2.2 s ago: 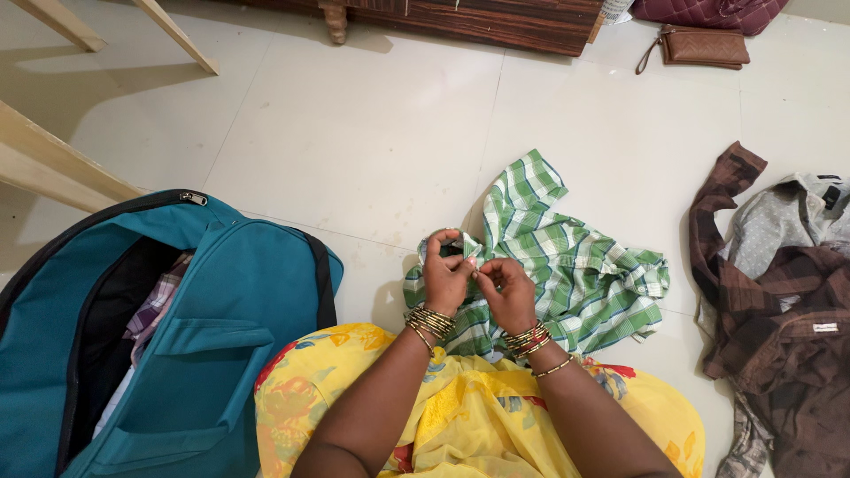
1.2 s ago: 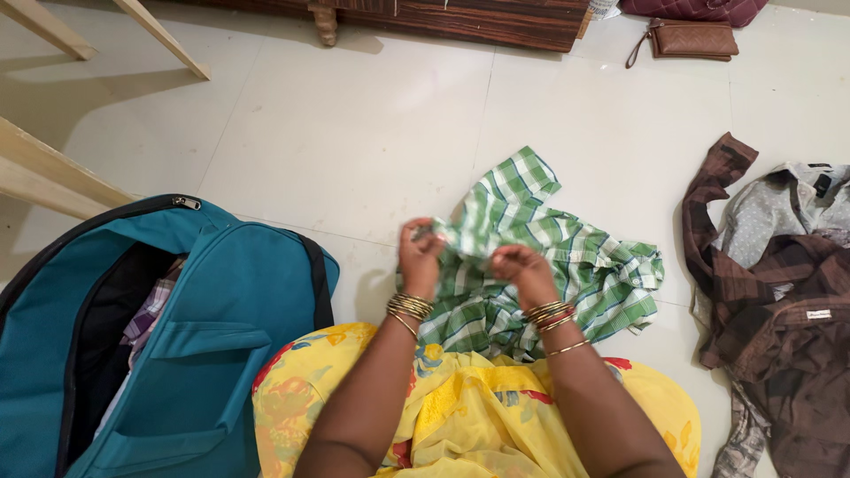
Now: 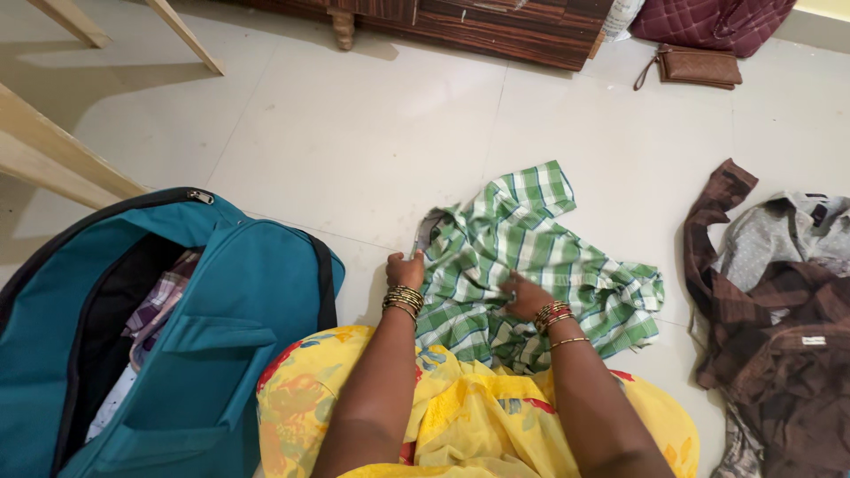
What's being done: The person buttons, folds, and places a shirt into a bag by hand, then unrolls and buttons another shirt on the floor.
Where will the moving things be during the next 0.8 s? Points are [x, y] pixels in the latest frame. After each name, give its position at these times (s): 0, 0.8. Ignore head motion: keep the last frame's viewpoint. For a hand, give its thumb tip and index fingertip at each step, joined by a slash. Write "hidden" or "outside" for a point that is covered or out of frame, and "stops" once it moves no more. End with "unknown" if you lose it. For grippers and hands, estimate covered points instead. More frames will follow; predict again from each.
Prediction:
green and white checked shirt: [531, 270] [513, 273]
left hand: [420, 252]/[399, 257] [422, 241]/[420, 260]
right hand: [508, 305]/[500, 276] [535, 193]/[536, 180]

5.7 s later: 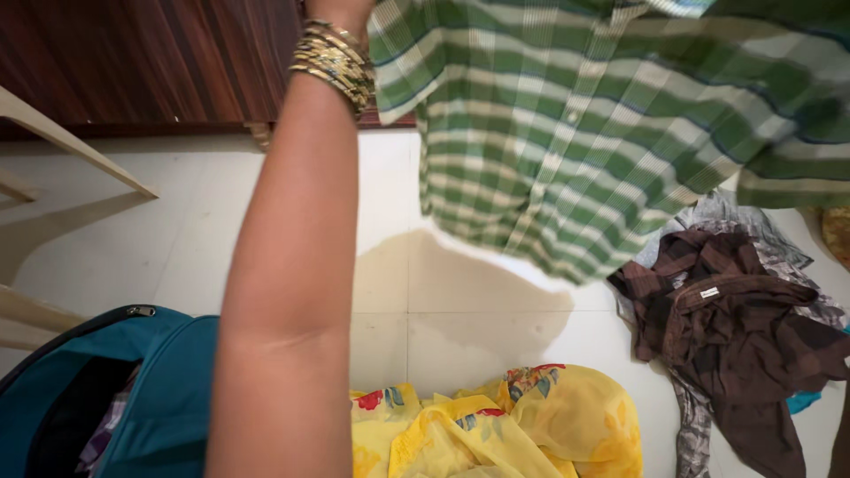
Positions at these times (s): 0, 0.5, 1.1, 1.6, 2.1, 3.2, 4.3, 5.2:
green and white checked shirt: [584, 126] [430, 233] [401, 215] [412, 223] [425, 256] [410, 239] [401, 275] [399, 260]
right hand: [727, 164]/[741, 154] [438, 420]/[421, 389] [463, 306]/[462, 289] [506, 289]/[495, 268] [499, 308]/[502, 290] [483, 268]/[498, 245] [448, 396]/[420, 383] [443, 309]/[445, 305]

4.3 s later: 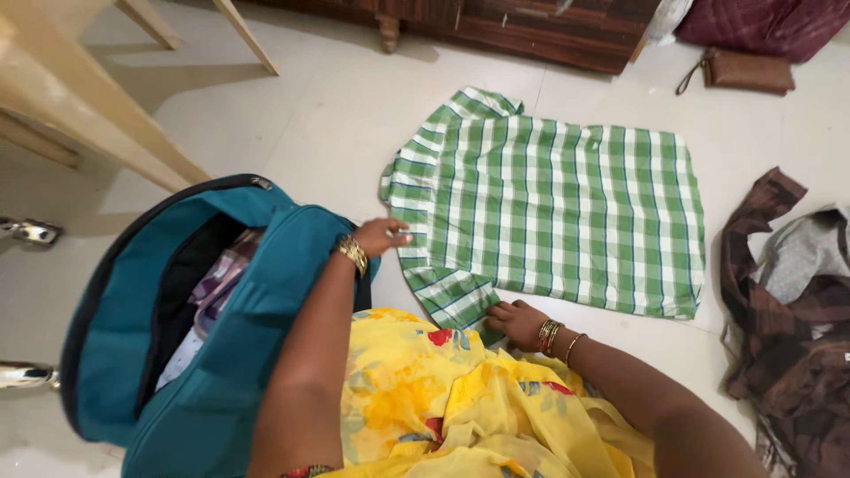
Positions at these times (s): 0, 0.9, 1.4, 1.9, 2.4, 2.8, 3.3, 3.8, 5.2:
green and white checked shirt: [547, 212] [530, 197] [548, 184] [564, 192] [592, 199] [574, 203] [560, 210] [556, 203] [583, 176]
left hand: [410, 239]/[406, 227] [419, 260]/[411, 256] [412, 265]/[401, 261] [408, 271]/[397, 261] [427, 289]/[426, 267] [419, 284]/[421, 267] [416, 279]/[414, 273] [418, 257]/[413, 251] [469, 263]/[470, 240]
right hand: [512, 345]/[488, 324] [530, 262]/[532, 259] [457, 264]/[460, 239] [671, 304]/[689, 289] [682, 323]/[692, 310] [663, 313]/[689, 297] [728, 280]/[733, 267] [656, 263]/[684, 246] [538, 269]/[535, 257]

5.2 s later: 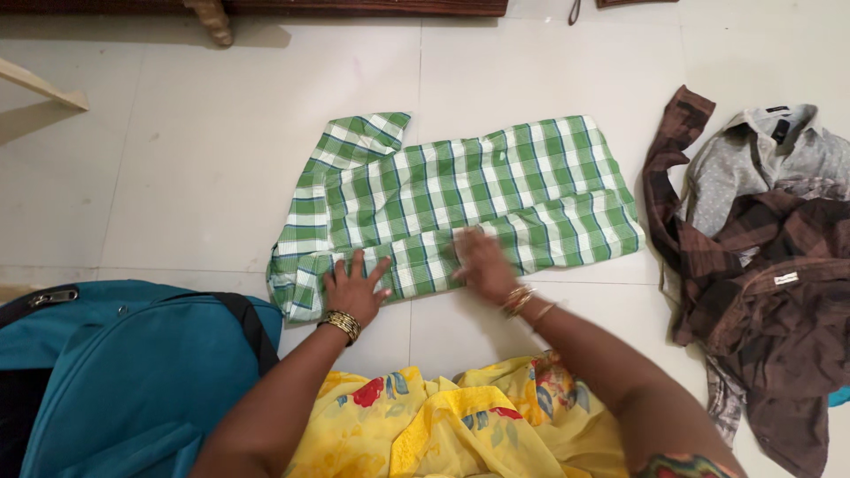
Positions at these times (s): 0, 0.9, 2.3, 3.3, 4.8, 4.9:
green and white checked shirt: [454, 212] [476, 266] [479, 264] [484, 279] [467, 261] [468, 264]
left hand: [386, 288]/[382, 259] [395, 320]/[397, 298] [350, 244]/[350, 249] [349, 233]/[337, 222] [334, 270]/[327, 256] [341, 273]/[334, 254]
right hand: [466, 269]/[461, 257] [579, 318]/[579, 276] [439, 308]/[423, 272] [606, 197]/[594, 180] [649, 243]/[638, 237] [634, 238]/[625, 230]

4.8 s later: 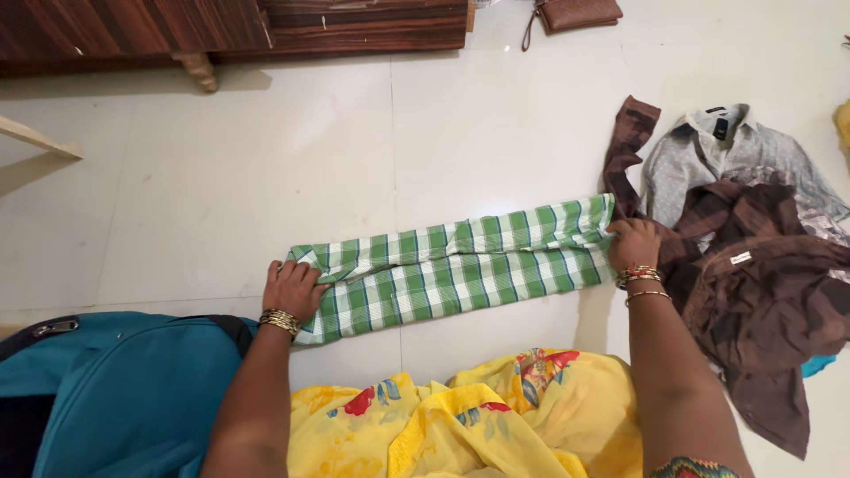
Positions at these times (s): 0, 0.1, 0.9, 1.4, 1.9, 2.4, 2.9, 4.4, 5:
green and white checked shirt: [452, 268] [453, 271] [462, 251] [455, 261] [456, 262] [459, 267] [448, 263] [462, 247] [462, 252]
left hand: [326, 287]/[318, 274] [333, 288]/[326, 271] [335, 204]/[327, 203] [333, 266]/[331, 263] [375, 271]/[352, 247] [373, 272]/[350, 247] [367, 268]/[344, 242] [389, 284]/[379, 246] [384, 295]/[371, 250]
right hand: [616, 240]/[605, 235] [602, 236]/[593, 230] [577, 169]/[574, 164] [583, 231]/[569, 222] [581, 241]/[581, 228] [459, 255]/[462, 223] [599, 211]/[612, 208] [475, 245]/[478, 213] [548, 239]/[565, 210]

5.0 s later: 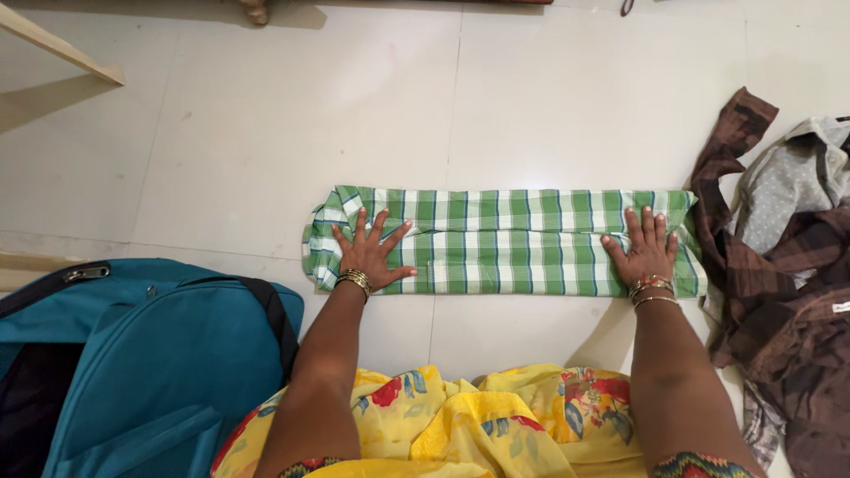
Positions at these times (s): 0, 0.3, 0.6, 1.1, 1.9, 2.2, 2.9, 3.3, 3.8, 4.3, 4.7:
green and white checked shirt: [505, 242] [507, 246] [504, 241] [495, 240] [507, 243] [496, 242] [489, 240] [491, 242] [476, 234] [471, 231] [466, 232]
left hand: [416, 277]/[407, 226] [427, 268]/[404, 220] [447, 227]/[434, 199] [439, 228]/[405, 196] [398, 216]/[361, 189] [427, 241]/[397, 219] [379, 244]/[342, 225] [371, 240]/[331, 223] [353, 233]/[312, 217] [348, 233]/[307, 216] [345, 237]/[306, 220]
right hand: [603, 239]/[629, 209] [597, 242]/[620, 206] [461, 217]/[461, 202] [540, 206]/[542, 190] [619, 202]/[634, 181] [449, 240]/[473, 212] [528, 243]/[566, 216] [610, 241]/[658, 222] [601, 231]/[643, 207] [619, 228]/[665, 209] [625, 237]/[656, 219]

